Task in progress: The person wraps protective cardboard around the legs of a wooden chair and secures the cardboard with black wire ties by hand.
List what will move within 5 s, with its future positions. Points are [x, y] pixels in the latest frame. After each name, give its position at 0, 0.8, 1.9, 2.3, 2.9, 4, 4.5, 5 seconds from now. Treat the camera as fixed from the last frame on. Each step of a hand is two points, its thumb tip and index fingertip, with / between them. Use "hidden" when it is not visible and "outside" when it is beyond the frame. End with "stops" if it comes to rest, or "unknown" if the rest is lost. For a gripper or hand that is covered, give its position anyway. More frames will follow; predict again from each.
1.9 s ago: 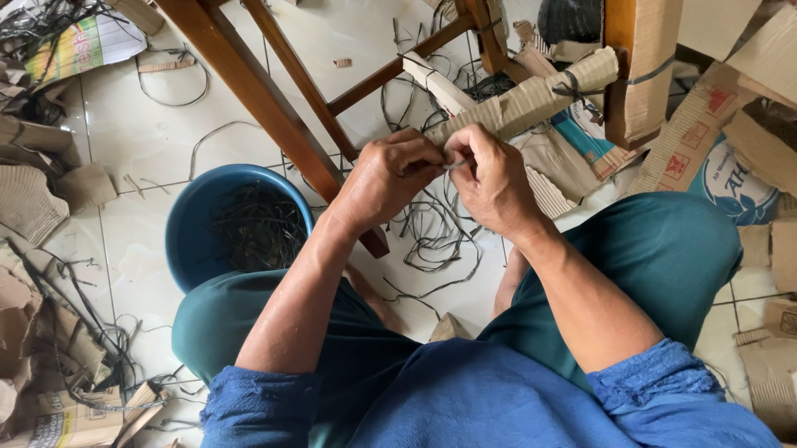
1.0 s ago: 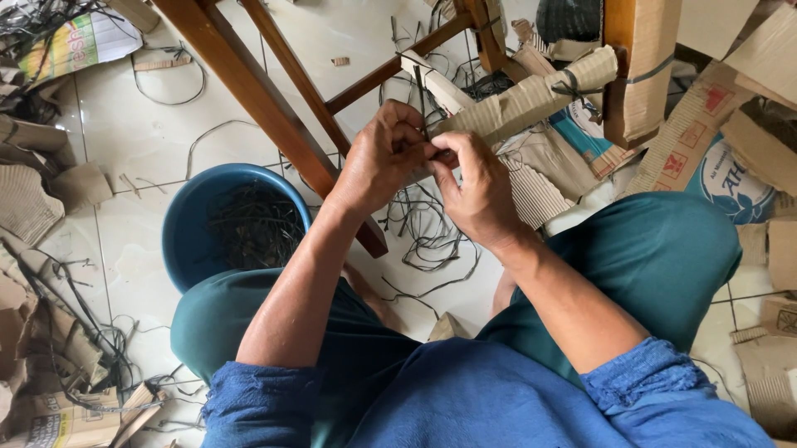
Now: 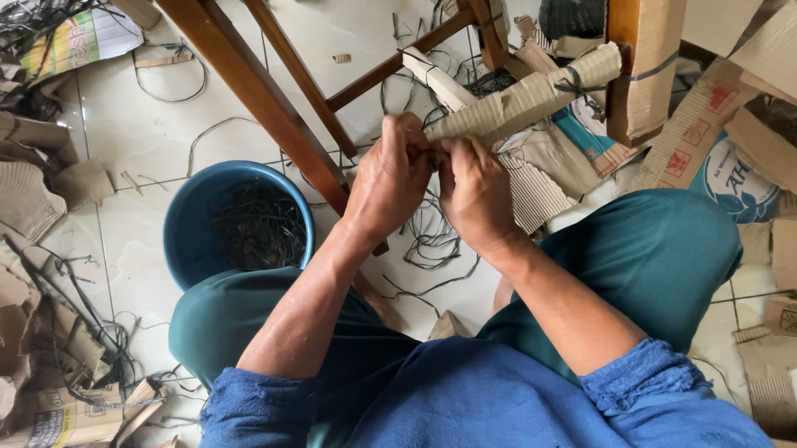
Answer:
left hand: [423, 162]/[417, 136] [422, 158]/[423, 157] [424, 158]/[425, 160] [407, 158]/[409, 163] [209, 181]/[225, 206] [266, 258]/[262, 263] [244, 251]/[239, 255] [266, 204]/[269, 213]
right hand: [440, 153]/[438, 151] [439, 150]/[435, 158] [440, 145]/[435, 151] [453, 152]/[454, 157] [456, 165]/[465, 176] [422, 209]/[432, 210] [423, 203]/[433, 205] [421, 200]/[431, 201]

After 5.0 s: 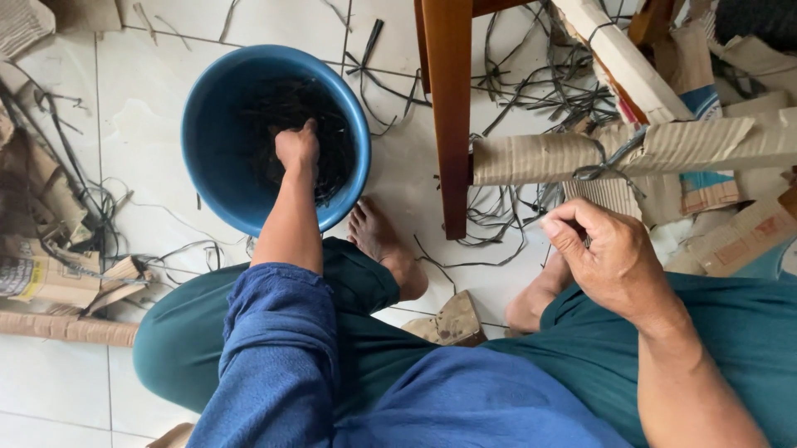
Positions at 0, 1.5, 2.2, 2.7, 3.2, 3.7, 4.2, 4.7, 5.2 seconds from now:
black wire tie: hidden [637, 72] [743, 68] [669, 157] [673, 167] [711, 150] [673, 159] [680, 154] [672, 148]
left hand: [311, 122]/[310, 133] [721, 116]/[693, 130] outside/[779, 51] [673, 129]/[658, 134] [665, 134]/[643, 138] outside/[766, 107] [675, 133]/[645, 130] [662, 146]/[626, 136] [677, 107]/[665, 107]
right hand: [548, 226]/[555, 229] [635, 229]/[597, 247] [686, 215]/[680, 218] [679, 174]/[682, 170] [677, 170]/[733, 142] [697, 168]/[730, 145] [669, 171]/[677, 146] [665, 181]/[654, 177] [663, 192]/[644, 186]

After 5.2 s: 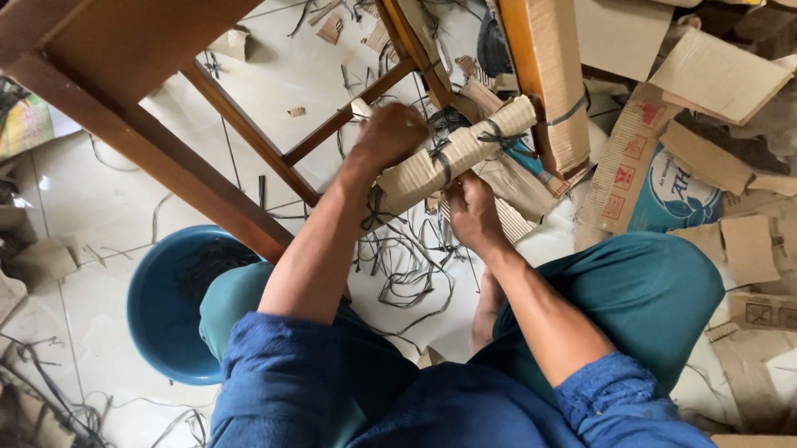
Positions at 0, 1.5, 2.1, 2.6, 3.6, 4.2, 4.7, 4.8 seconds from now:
black wire tie: [442, 162] [467, 170] [485, 176] [453, 170] [446, 162] stops
left hand: [430, 137]/[429, 139] [458, 158]/[466, 152] [477, 169]/[473, 174] [453, 151]/[441, 149] [431, 142]/[425, 153] [437, 140]/[427, 156] [444, 139]/[440, 141] [443, 138]/[440, 138]
right hand: [450, 191]/[438, 193] [485, 178]/[486, 166] [497, 169]/[501, 139] [468, 181]/[458, 186] [466, 181]/[452, 194] [438, 168]/[440, 174] [396, 172]/[399, 179] [394, 182]/[400, 189]

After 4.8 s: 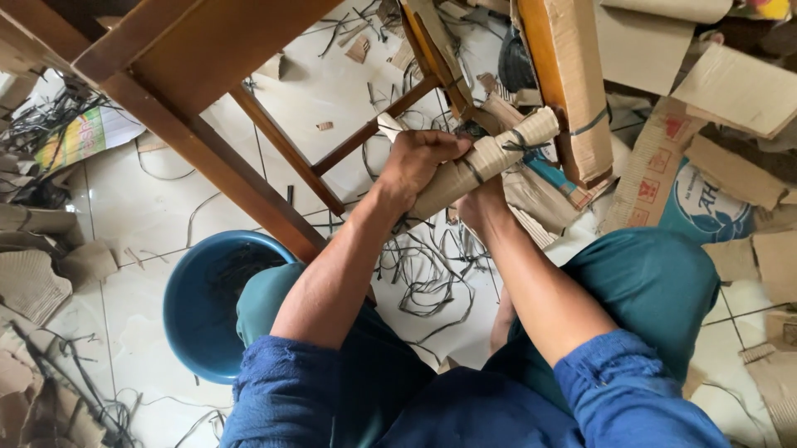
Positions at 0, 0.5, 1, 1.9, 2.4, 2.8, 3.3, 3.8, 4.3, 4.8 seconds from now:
black wire tie: [473, 169] [480, 161] [476, 156] [478, 160] [489, 158] [487, 163] [478, 163] [478, 175] [480, 170] [504, 177]
left hand: [470, 148]/[467, 148] [478, 155]/[485, 153] [474, 168]/[486, 155] [475, 161]/[470, 141] [479, 153]/[476, 157] [470, 142]/[465, 147] [467, 135]/[456, 139] [471, 150]/[464, 152] [470, 137]/[460, 137] [487, 166]/[488, 164]
right hand: [420, 191]/[425, 198] [487, 172]/[491, 158] [484, 151]/[481, 154] [479, 169]/[482, 161] [496, 164]/[496, 171] [512, 191]/[504, 188] [505, 194]/[487, 186] [508, 220]/[487, 209] [510, 211]/[495, 210] [527, 186]/[512, 192]

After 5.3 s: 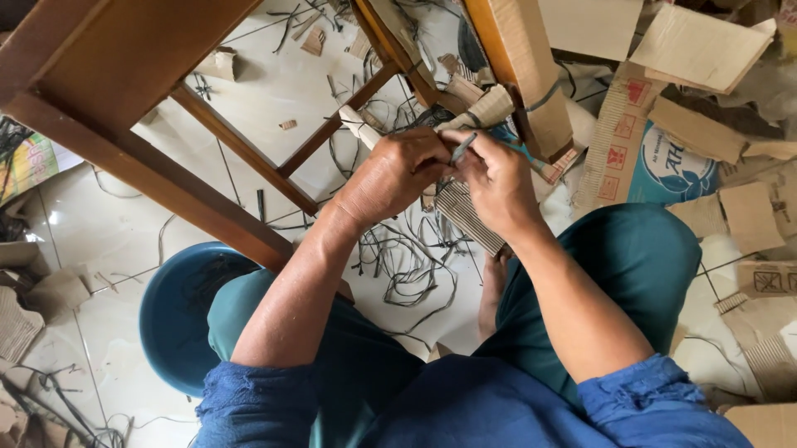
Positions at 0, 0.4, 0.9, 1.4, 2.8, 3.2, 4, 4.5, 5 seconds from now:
black wire tie: [461, 149] [445, 132] [439, 132] [438, 131] [445, 126] [441, 126] [444, 126] [446, 126] [434, 128]
left hand: [447, 168]/[454, 163] [448, 162]/[452, 153] [446, 161]/[444, 142] [437, 150]/[439, 126] [439, 157]/[429, 117] [437, 157]/[432, 117] [436, 154]/[418, 121] [438, 155]/[422, 121] [438, 153]/[426, 126]
right hand: [460, 149]/[443, 136] [464, 153]/[459, 160] [444, 158]/[453, 146] [445, 155]/[446, 151] [447, 151]/[448, 144] [447, 148]/[447, 146] [448, 146]/[453, 133] [453, 144]/[449, 144] [450, 148]/[445, 147]

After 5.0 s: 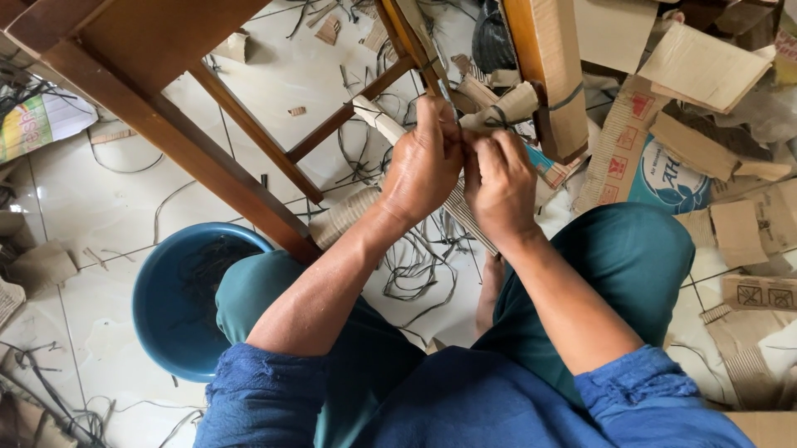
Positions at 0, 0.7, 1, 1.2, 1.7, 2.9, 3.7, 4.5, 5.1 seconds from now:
black wire tie: [456, 124] [456, 122] [463, 137] [462, 138] [460, 141] [463, 140] [462, 138] [465, 150] [465, 151]
left hand: [457, 150]/[450, 122] [460, 155]/[458, 141] [461, 148]/[455, 146] [457, 153]/[452, 148] [459, 149]/[454, 145] [455, 145]/[450, 149] [455, 146]/[452, 148] [446, 146]/[447, 139] [453, 147]/[451, 146]
right hand: [469, 146]/[465, 144] [469, 147]/[468, 151] [477, 150]/[468, 152] [477, 148]/[466, 150] [480, 137]/[472, 148] [472, 140]/[464, 149] [474, 137]/[464, 144] [484, 160]/[480, 160] [466, 162]/[475, 160]

